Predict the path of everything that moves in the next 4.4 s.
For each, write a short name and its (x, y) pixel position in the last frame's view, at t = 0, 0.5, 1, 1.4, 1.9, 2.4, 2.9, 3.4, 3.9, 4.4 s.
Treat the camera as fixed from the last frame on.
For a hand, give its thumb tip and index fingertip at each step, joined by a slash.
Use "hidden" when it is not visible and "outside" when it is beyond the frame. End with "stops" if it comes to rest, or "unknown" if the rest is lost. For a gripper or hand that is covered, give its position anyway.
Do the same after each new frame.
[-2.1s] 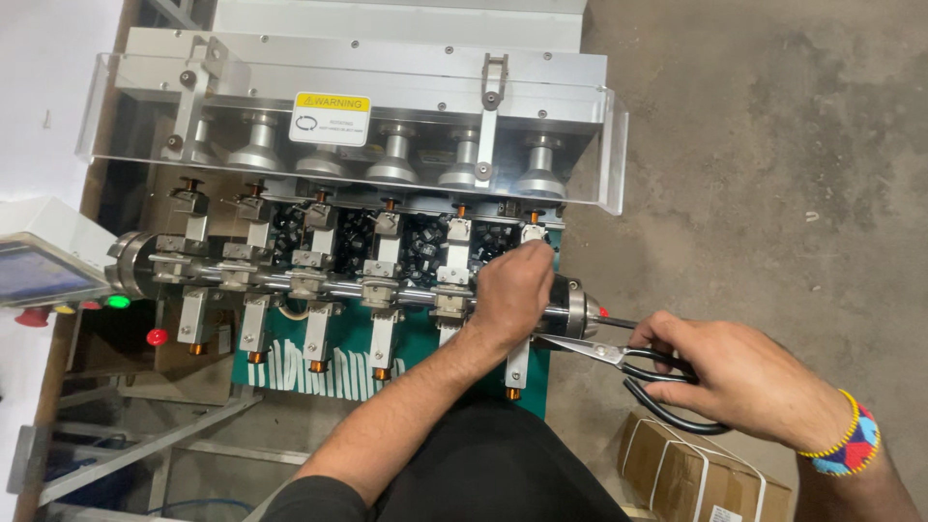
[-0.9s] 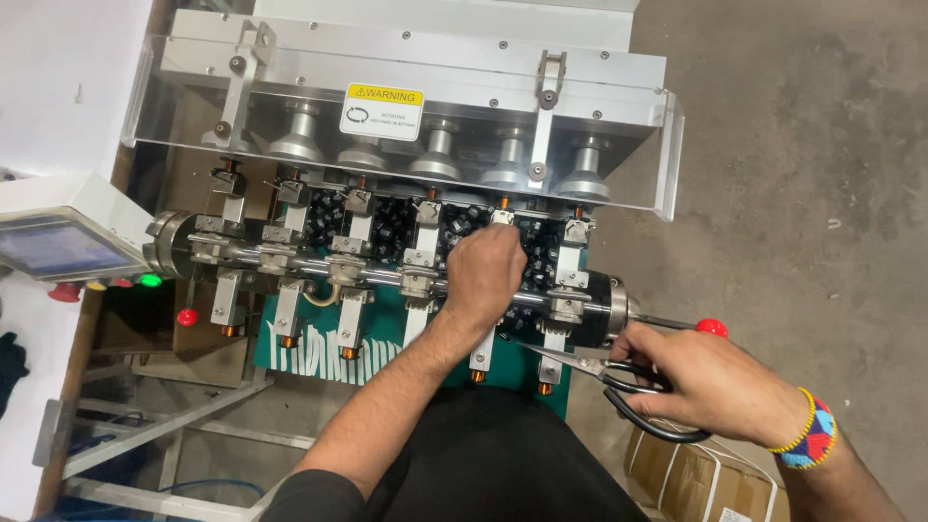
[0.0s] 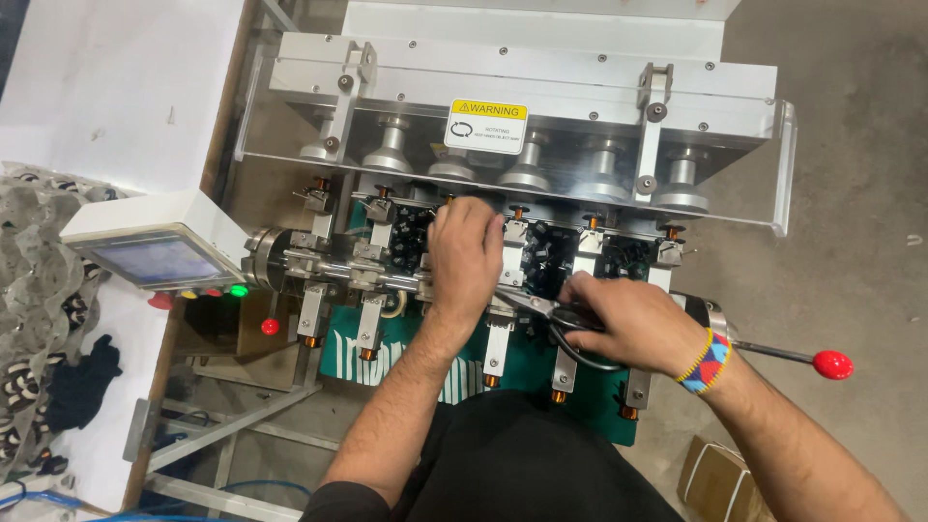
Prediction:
black-handled scissors: (555, 313) (590, 365) (473, 274) (508, 343) (444, 271) (425, 316) (389, 281) (342, 279) (499, 456) hidden
left hand: (500, 225)/(494, 224) (541, 252)/(533, 247) (440, 227)/(430, 230) (461, 240)/(458, 238) (369, 211)/(363, 217) (376, 225)/(373, 225) (331, 218)/(331, 218) (296, 191)/(290, 191) (342, 215)/(342, 217) (369, 232)/(366, 234)
right hand: (571, 339)/(568, 293) (605, 393)/(597, 340) (486, 297)/(491, 257) (524, 369)/(519, 319) (454, 312)/(463, 257) (438, 338)/(435, 293) (395, 322)/(406, 266) (354, 304)/(359, 264) (503, 461)/(503, 445) (583, 315)/(594, 293)

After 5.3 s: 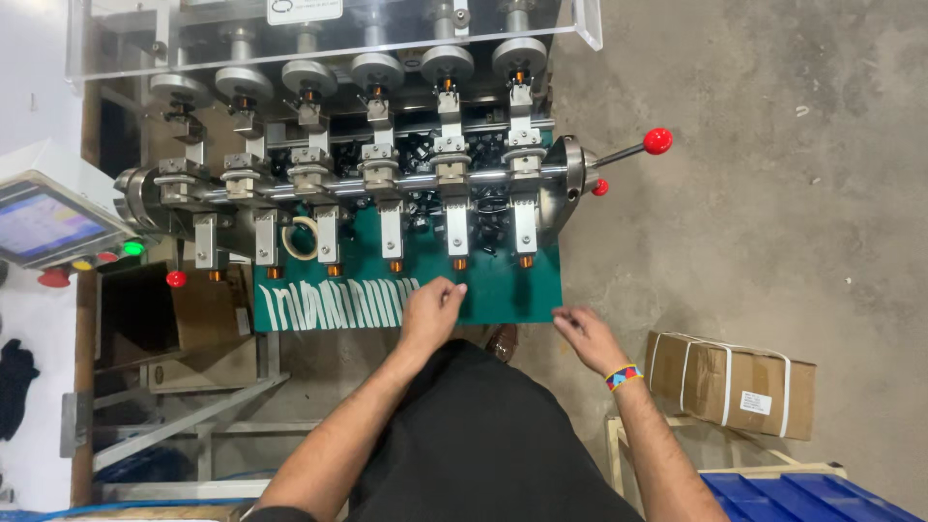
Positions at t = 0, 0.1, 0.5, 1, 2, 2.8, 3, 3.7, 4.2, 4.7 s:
small copper coil on black bobbin: (526, 261) (526, 261) (515, 275) (328, 337) (367, 307) (343, 320) (352, 325) (327, 353) (353, 345) (509, 309)
white tape strip: (416, 293) (416, 293) (416, 293) (416, 293) (416, 293) (372, 335) (376, 341) (347, 353) (362, 348) hidden
left hand: (467, 282)/(458, 292) (492, 280)/(485, 292) (480, 317)/(480, 303) (348, 349)/(359, 321) (377, 317)/(377, 297) (360, 338)/(356, 299) (354, 337)/(355, 311) (333, 364)/(348, 342) (365, 356)/(374, 336) (442, 285)/(447, 260)
right hand: (557, 322)/(553, 312) (559, 293)/(547, 283) (530, 269)/(517, 290) (381, 327)/(372, 364) (409, 330)/(412, 321) (370, 326)/(371, 309) (383, 341)/(391, 324) (368, 346)/(375, 335) (360, 344)/(361, 332) (510, 311)/(511, 305)

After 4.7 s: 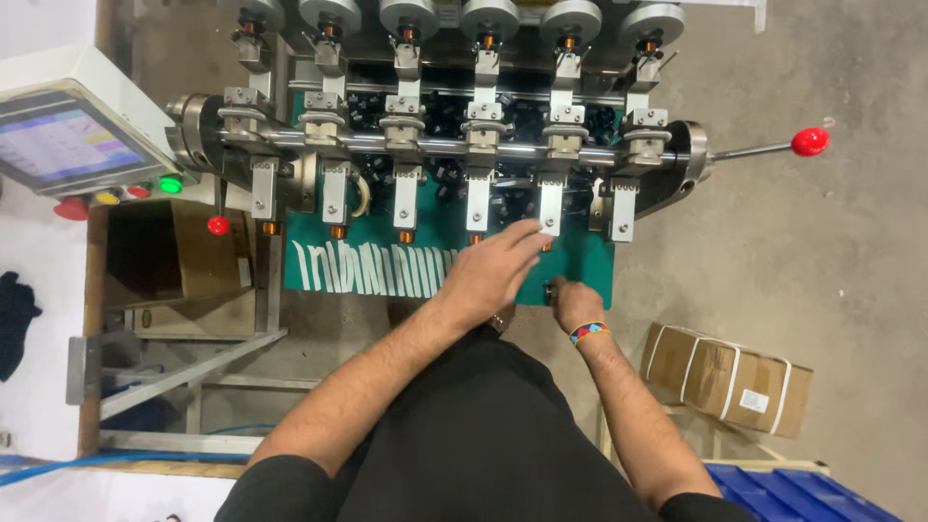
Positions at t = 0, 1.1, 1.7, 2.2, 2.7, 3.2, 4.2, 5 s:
small copper coil on black bobbin: (551, 291) (558, 267) stops
small copper coil on black bobbin: (547, 245) (457, 312) (396, 325) (435, 277) (416, 283) (401, 290) (384, 312) (479, 311)
white tape strip: (444, 269) (444, 269) (444, 269) (444, 269) (444, 269) (444, 269) (398, 313) hidden
left hand: (527, 265)/(537, 239) (457, 330)/(474, 299) (413, 332)/(430, 311) (442, 294)/(448, 265) (422, 298)/(413, 278) (414, 305)/(405, 279) (394, 309)/(417, 308) (483, 304)/(484, 305)
right hand: (551, 293)/(552, 287) (486, 292)/(485, 332) (436, 315)/(438, 315) (443, 319)/(446, 326) (465, 294)/(464, 278) (452, 286)/(452, 281) (423, 311)/(427, 299) (491, 319)/(487, 297)

